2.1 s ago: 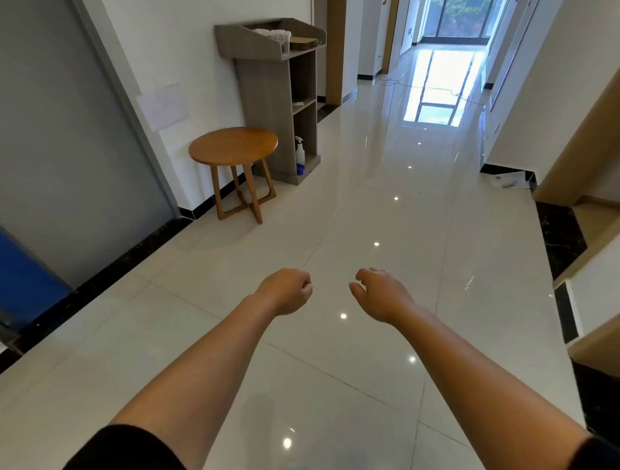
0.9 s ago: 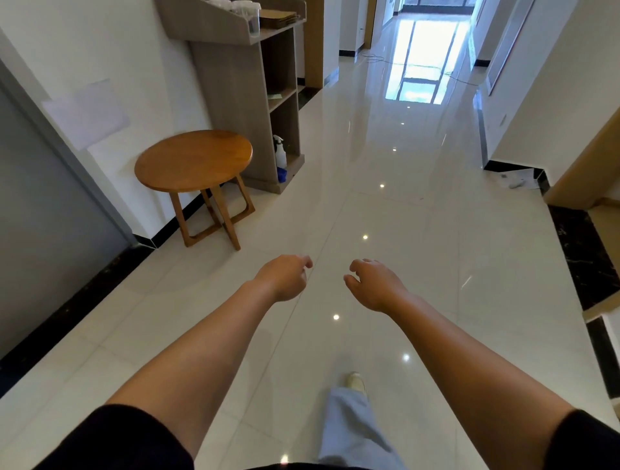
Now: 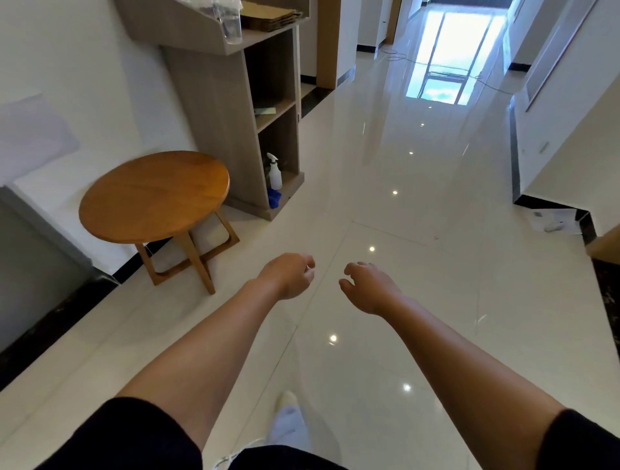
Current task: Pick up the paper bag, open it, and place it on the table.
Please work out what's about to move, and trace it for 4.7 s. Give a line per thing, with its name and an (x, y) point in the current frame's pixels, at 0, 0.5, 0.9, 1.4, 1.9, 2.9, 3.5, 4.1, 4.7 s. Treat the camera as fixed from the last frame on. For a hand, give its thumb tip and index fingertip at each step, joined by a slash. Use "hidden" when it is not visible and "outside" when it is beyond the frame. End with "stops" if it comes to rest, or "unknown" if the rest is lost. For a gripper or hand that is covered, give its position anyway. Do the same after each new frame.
brown paper bag: (266, 12) (266, 12) (266, 12) (266, 12) (266, 12) (266, 12) (265, 9) (270, 7) (291, 39)
left hand: (312, 267)/(313, 262) (301, 180)/(303, 185) (302, 151)/(301, 158) (324, 116)/(325, 119) (322, 94)/(323, 100) (268, 20)/(270, 26) (266, 17)/(257, 23) (264, 15)/(255, 12) (286, 39)/(283, 41)
right hand: (341, 275)/(345, 267) (327, 184)/(331, 182) (323, 155)/(326, 156) (344, 121)/(344, 123) (340, 95)/(339, 99) (281, 16)/(281, 21) (286, 12)/(287, 10) (290, 7)/outside (314, 41)/(312, 36)

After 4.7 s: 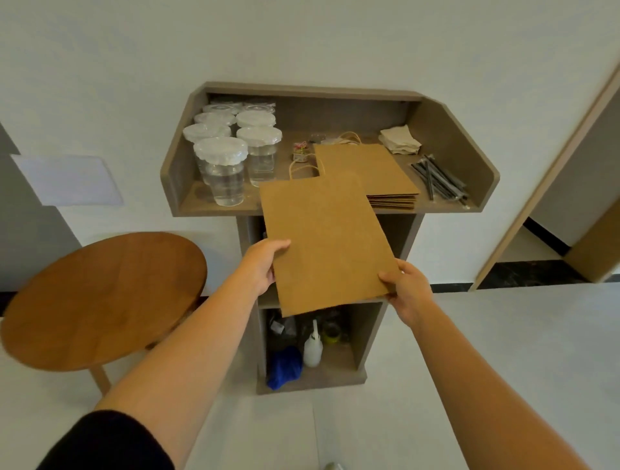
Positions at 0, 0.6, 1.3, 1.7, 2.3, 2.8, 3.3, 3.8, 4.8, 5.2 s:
brown paper bag: (326, 242) (259, 306) (265, 292) (279, 297) (278, 304) (269, 302) (263, 308) (253, 327) (118, 295) (96, 278)
left hand: (291, 243)/(290, 240) (222, 313)/(228, 301) (270, 271)/(279, 278) (281, 280)/(282, 282) (255, 302)/(257, 305) (216, 298)/(216, 296) (214, 306)/(217, 314) (202, 328)/(203, 333) (75, 285)/(80, 285) (55, 285)/(59, 285)
right hand: (382, 271)/(383, 260) (303, 239)/(294, 272) (258, 287)/(251, 287) (279, 289)/(270, 290) (291, 298)/(289, 303) (314, 298)/(312, 292) (306, 296)/(304, 292) (292, 310)/(293, 309) (124, 266)/(128, 272) (107, 255)/(107, 255)

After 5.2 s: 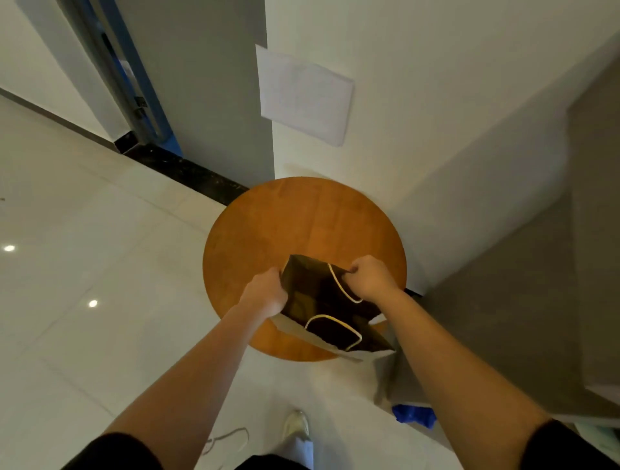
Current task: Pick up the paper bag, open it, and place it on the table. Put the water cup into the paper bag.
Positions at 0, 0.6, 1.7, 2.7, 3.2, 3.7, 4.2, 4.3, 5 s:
brown paper bag: (329, 310) (332, 329) (332, 329) (332, 329) (332, 329) (332, 319) (326, 304) (327, 305) (337, 302)
clear lidded water cup: outside outside outside (541, 451) (404, 296) (385, 272) (353, 295) (352, 300) (337, 313)
left hand: (278, 283)/(281, 282) (323, 259)/(309, 255) outside outside/(604, 444) (320, 286)/(317, 276) (330, 289)/(316, 282) (323, 334)/(324, 259) stops
right hand: (346, 274)/(353, 285) (371, 252)/(370, 265) outside outside (391, 324)/(436, 251) (365, 290)/(413, 233) (331, 316)/(365, 261) (334, 325)/(360, 266) (324, 329)/(350, 287)

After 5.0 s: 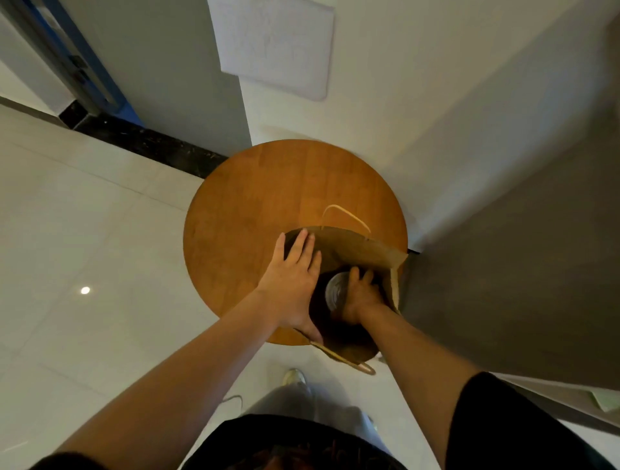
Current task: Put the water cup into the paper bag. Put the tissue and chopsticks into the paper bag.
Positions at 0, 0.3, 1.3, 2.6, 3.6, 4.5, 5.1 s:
left hand: (326, 331)/(325, 245) (327, 326)/(326, 240) outside outside outside outside unknown
right hand: (328, 315)/(351, 265) (328, 307)/(348, 261) outside outside outside outside unknown

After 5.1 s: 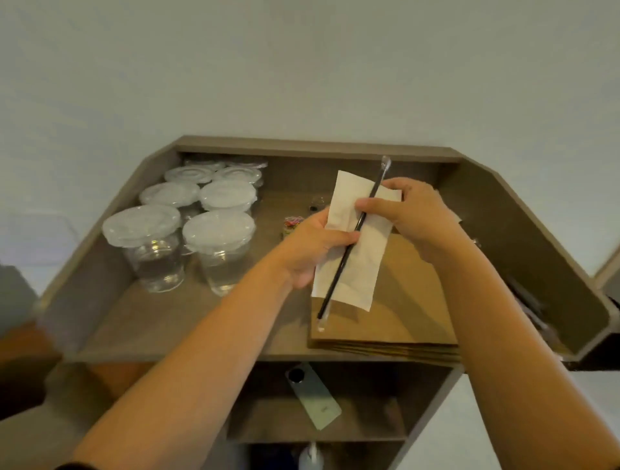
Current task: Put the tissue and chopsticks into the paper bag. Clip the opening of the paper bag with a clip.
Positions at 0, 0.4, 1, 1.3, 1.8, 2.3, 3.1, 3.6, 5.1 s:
white tissue: (356, 240) (141, 388) outside outside outside outside hidden hidden hidden
wrapped black chopsticks: (353, 242) (138, 393) outside outside outside hidden hidden hidden hidden
left hand: (363, 233)/(370, 213) (152, 375)/(160, 354) outside outside outside outside outside/(27, 378) (159, 359)/(175, 357) (295, 236)/(297, 233)
right hand: (352, 199)/(364, 187) (139, 340)/(146, 329) outside outside outside outside outside (149, 387)/(150, 381) (305, 216)/(305, 219)

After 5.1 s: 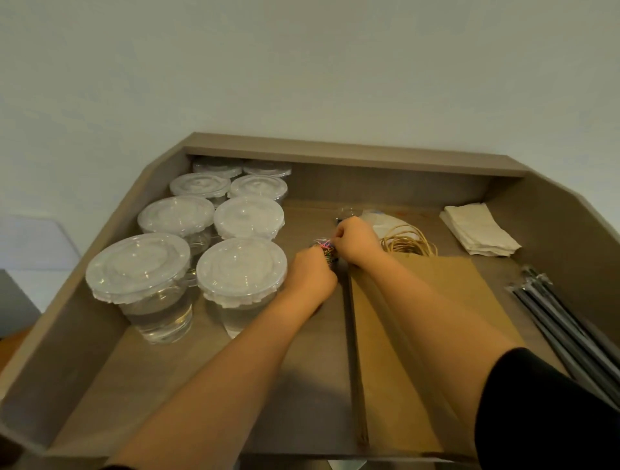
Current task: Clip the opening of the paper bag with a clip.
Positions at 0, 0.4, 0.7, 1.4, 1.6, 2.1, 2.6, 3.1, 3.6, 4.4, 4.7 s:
brown paper bag: outside outside outside outside outside outside outside (15, 461) (11, 466) stops
small pink paper clip: hidden hidden (331, 233) (321, 320) (235, 447) outside outside (19, 449) (14, 436) outside outside
left hand: (325, 266)/(326, 261) (326, 268)/(324, 261) (328, 265)/(321, 256) (316, 320)/(326, 331) (236, 441)/(256, 433) outside outside outside outside outside outside
right hand: (335, 237)/(334, 241) (330, 241)/(328, 246) (338, 227)/(336, 232) (326, 310)/(322, 314) (240, 431)/(236, 438) outside outside (21, 444)/(23, 450) (16, 425)/(21, 434) outside outside

